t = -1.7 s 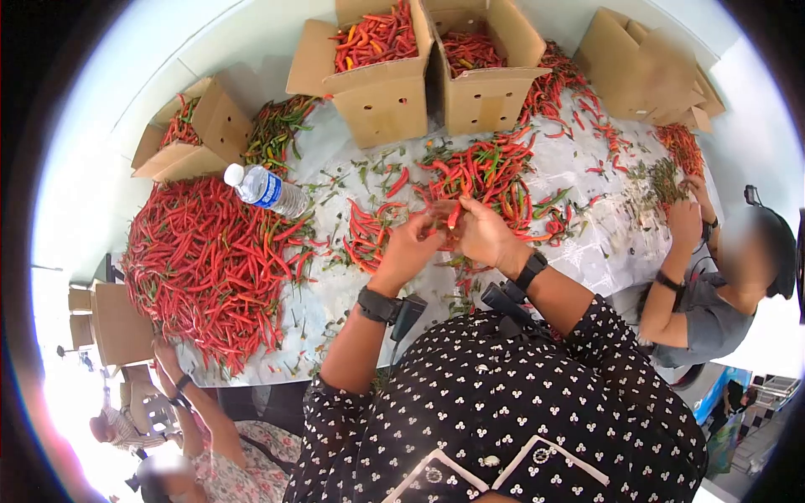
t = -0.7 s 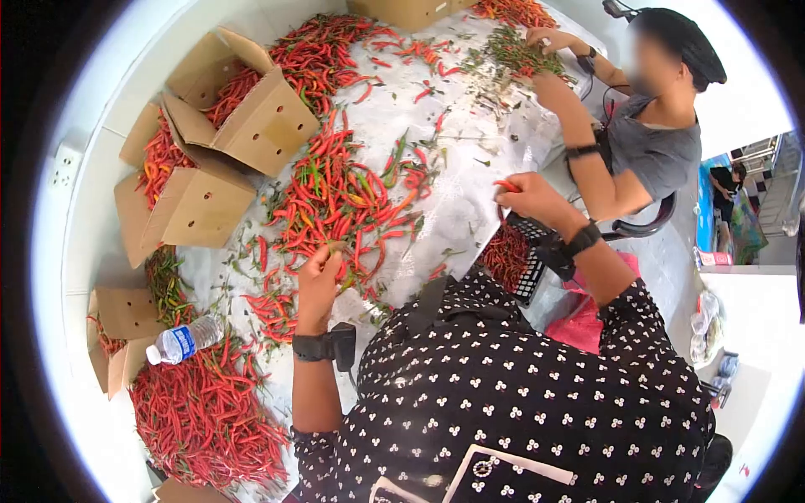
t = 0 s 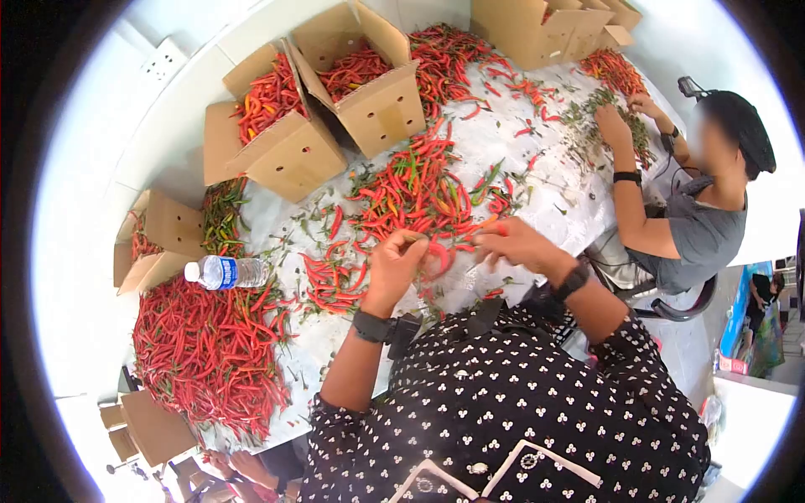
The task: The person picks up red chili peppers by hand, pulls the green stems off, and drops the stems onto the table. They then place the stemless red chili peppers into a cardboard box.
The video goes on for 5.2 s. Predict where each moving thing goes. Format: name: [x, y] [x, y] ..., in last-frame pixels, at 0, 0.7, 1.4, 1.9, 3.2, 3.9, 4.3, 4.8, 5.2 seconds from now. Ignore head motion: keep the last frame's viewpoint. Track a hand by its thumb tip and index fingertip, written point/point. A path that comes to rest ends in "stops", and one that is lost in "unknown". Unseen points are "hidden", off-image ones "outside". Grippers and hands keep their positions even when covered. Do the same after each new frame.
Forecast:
handful of red chili peppers: hidden [477, 228] [432, 247] [443, 244] [441, 217] [424, 217] hidden hidden hidden
bunch of green chili peppers: hidden hidden hidden hidden hidden hidden [389, 240] [400, 213] [393, 222]
left hand: [422, 241]/[425, 241] [390, 285]/[384, 283] [410, 266]/[404, 269] [402, 266]/[400, 264] [422, 223]/[422, 222] [411, 220]/[428, 223] [400, 240]/[402, 242] [415, 218]/[418, 218] [408, 223]/[409, 222]
right hand: [476, 242]/[477, 250] [468, 238]/[462, 235] [419, 259]/[419, 259] [433, 261]/[436, 263] [439, 230]/[444, 220] [414, 238]/[413, 222] [500, 178]/[497, 169] [435, 217]/[436, 213] [434, 237]/[436, 242]

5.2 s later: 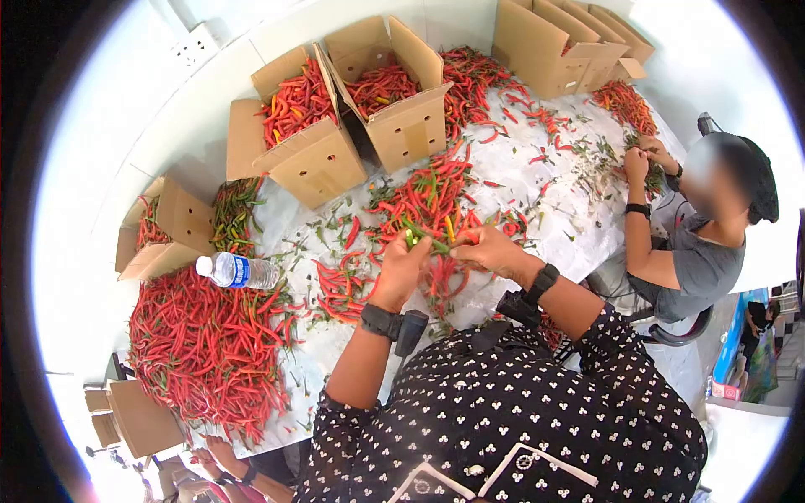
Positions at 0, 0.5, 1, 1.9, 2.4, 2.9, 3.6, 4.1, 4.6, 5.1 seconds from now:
bunch of green chili peppers: [415, 236] [395, 253] [404, 249] [378, 271] [377, 251] [379, 251] [356, 255] [378, 248] [397, 268] [363, 291]
left hand: [430, 239]/[430, 238] [394, 243]/[404, 247] [412, 251]/[416, 254] [380, 259]/[387, 258] [395, 249]/[398, 243] [398, 245]/[398, 245] [369, 247]/[375, 254] [395, 243]/[397, 238] [413, 266]/[409, 259] [379, 297]/[380, 292]
right hand: [454, 254]/[455, 259] [484, 240]/[486, 232] [483, 224]/[487, 218] [435, 222]/[432, 216] [421, 232]/[422, 230] [418, 264]/[421, 268] [431, 187]/[433, 176] [422, 225]/[421, 218] [418, 255]/[411, 245] [412, 279]/[418, 289]

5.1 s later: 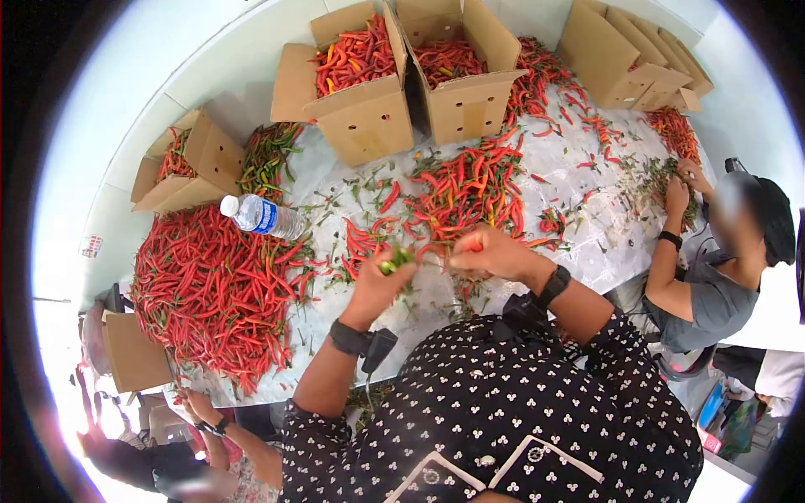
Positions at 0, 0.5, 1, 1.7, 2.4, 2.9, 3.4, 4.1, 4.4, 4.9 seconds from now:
bunch of green chili peppers: [396, 260] [373, 217] [381, 232] [409, 254] [329, 195] hidden hidden hidden hidden hidden
orange chili pepper: hidden [457, 225] [423, 235] [429, 254] [459, 247] [484, 229] [492, 238] [482, 254] [487, 245] hidden
left hand: [412, 269]/[414, 265] [381, 209]/[386, 211] [395, 228]/[396, 224] [427, 269]/[429, 262] [337, 188]/[341, 192] [350, 172]/[345, 166] [473, 233]/[470, 223] [481, 253]/[484, 240] [473, 246]/[472, 237] [475, 240]/[476, 230]
right hand: [454, 258]/[457, 269] [456, 231]/[457, 223] [432, 208]/[435, 213] [450, 234]/[456, 236] [464, 228]/[461, 230] [494, 199]/[473, 203] [500, 218]/[486, 215] [474, 218]/[458, 249] [482, 216]/[459, 243] [489, 208]/[476, 232]

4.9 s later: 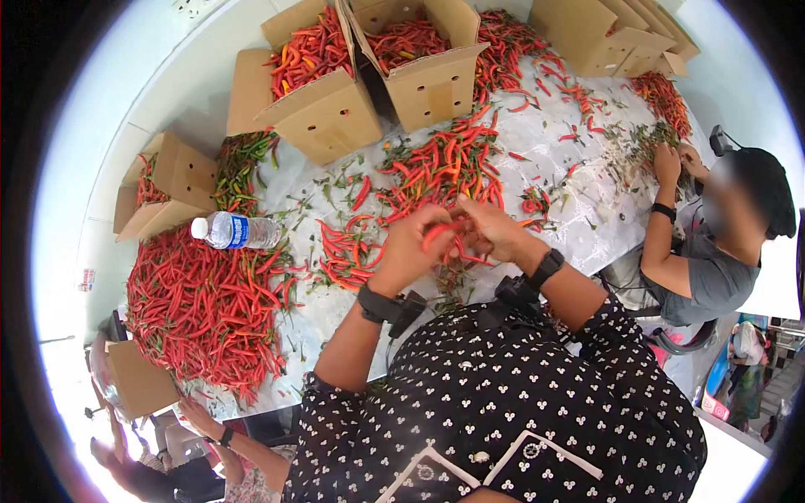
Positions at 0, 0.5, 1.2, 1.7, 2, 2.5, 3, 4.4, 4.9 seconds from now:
curved red chili pepper: [435, 234] [273, 56] hidden hidden hidden hidden hidden hidden hidden
orange-red chili pepper: hidden hidden [472, 215] [485, 232] [459, 217] [421, 143] hidden hidden hidden
yellow chili pepper: [468, 202] [468, 202] [468, 202] [468, 202] [468, 202] [468, 202] hidden [410, 101] hidden
left hand: [448, 232]/[448, 221] [271, 77]/[264, 60] [446, 239]/[445, 226] [416, 224]/[411, 231] [459, 244]/[447, 247] [414, 176]/[411, 180] [425, 196]/[419, 200] [366, 273]/[368, 268] [331, 307]/[312, 292]
right hand: [461, 197]/[449, 223] [528, 211]/[532, 199] [467, 227]/[460, 225] [475, 202]/[469, 203] [459, 194]/[448, 196] [523, 192]/[517, 196] [462, 210]/[476, 204] [424, 122]/[427, 133] [564, 200]/[560, 182]

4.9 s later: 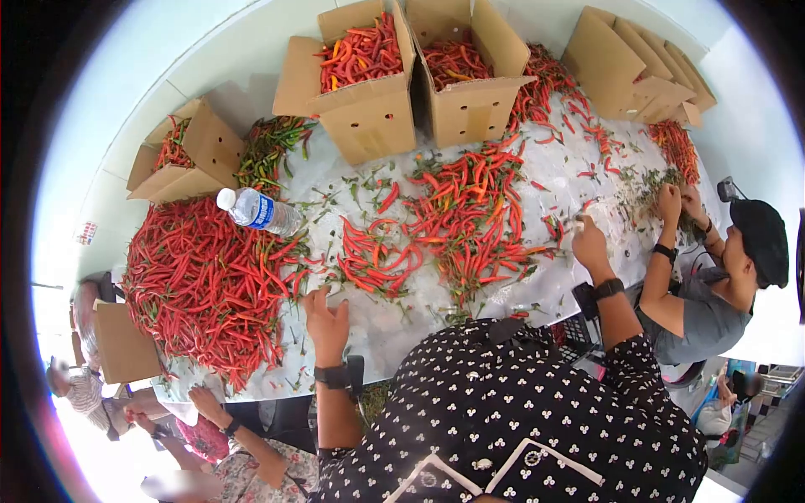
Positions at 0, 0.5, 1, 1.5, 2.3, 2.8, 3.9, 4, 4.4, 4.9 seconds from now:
thin red chili pepper: hidden hidden [425, 245] [428, 234] [444, 226] [552, 274] hidden hidden hidden hidden
bunch of red chili peppers: hidden hidden hidden hidden hidden hidden [442, 269] [454, 261] [464, 253] [435, 250]
left hand: [343, 303]/[326, 286] [382, 271]/[381, 256] [410, 247]/[413, 237] [415, 232]/[423, 229] [442, 256]/[441, 260] [381, 259]/[376, 255] [413, 251]/[406, 256] [377, 255]/[374, 254] [401, 302]/[407, 297] [424, 254]/[423, 253]
right hand: [577, 232]/[575, 214] [477, 246]/[470, 234] [434, 259]/[431, 249] [425, 261]/[427, 254] [447, 241]/[446, 239] [557, 295]/[558, 293] [443, 275]/[454, 279] [456, 271]/[462, 278] [467, 232]/[452, 241] [431, 268]/[428, 264]

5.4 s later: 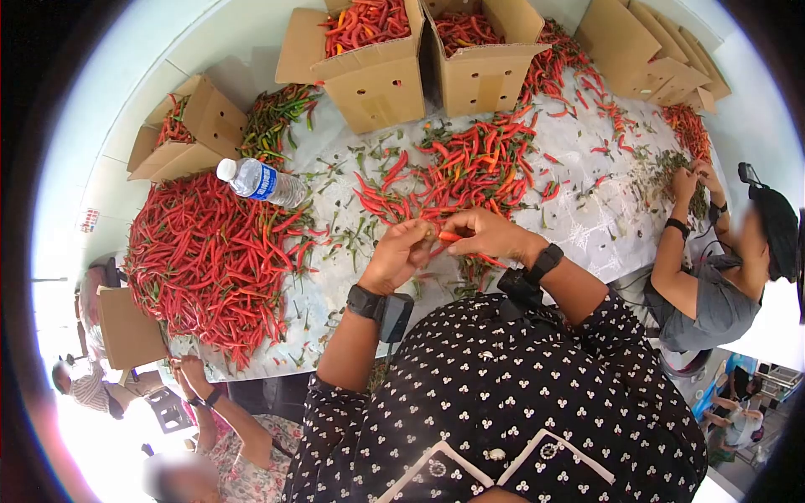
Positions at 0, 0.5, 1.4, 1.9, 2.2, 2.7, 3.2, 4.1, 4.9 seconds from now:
bunch of red chili peppers: [450, 236] [486, 226] [470, 213] [455, 221] [455, 227] [470, 228] [440, 219] [462, 225] [470, 222]
left hand: [426, 225]/[430, 232] [435, 253]/[429, 242] [431, 229]/[435, 229] [437, 221]/[439, 217] [440, 227]/[439, 235] [393, 212]/[414, 214] [415, 214]/[417, 211] [412, 247]/[405, 241] [432, 218]/[428, 207]
right hand: [449, 249]/[446, 241] [470, 234]/[473, 234] [458, 214]/[465, 212] [447, 238]/[453, 240] [449, 246]/[454, 245] [461, 220]/[455, 228] [430, 226]/[429, 225] [448, 220]/[445, 222] [456, 214]/[456, 215]

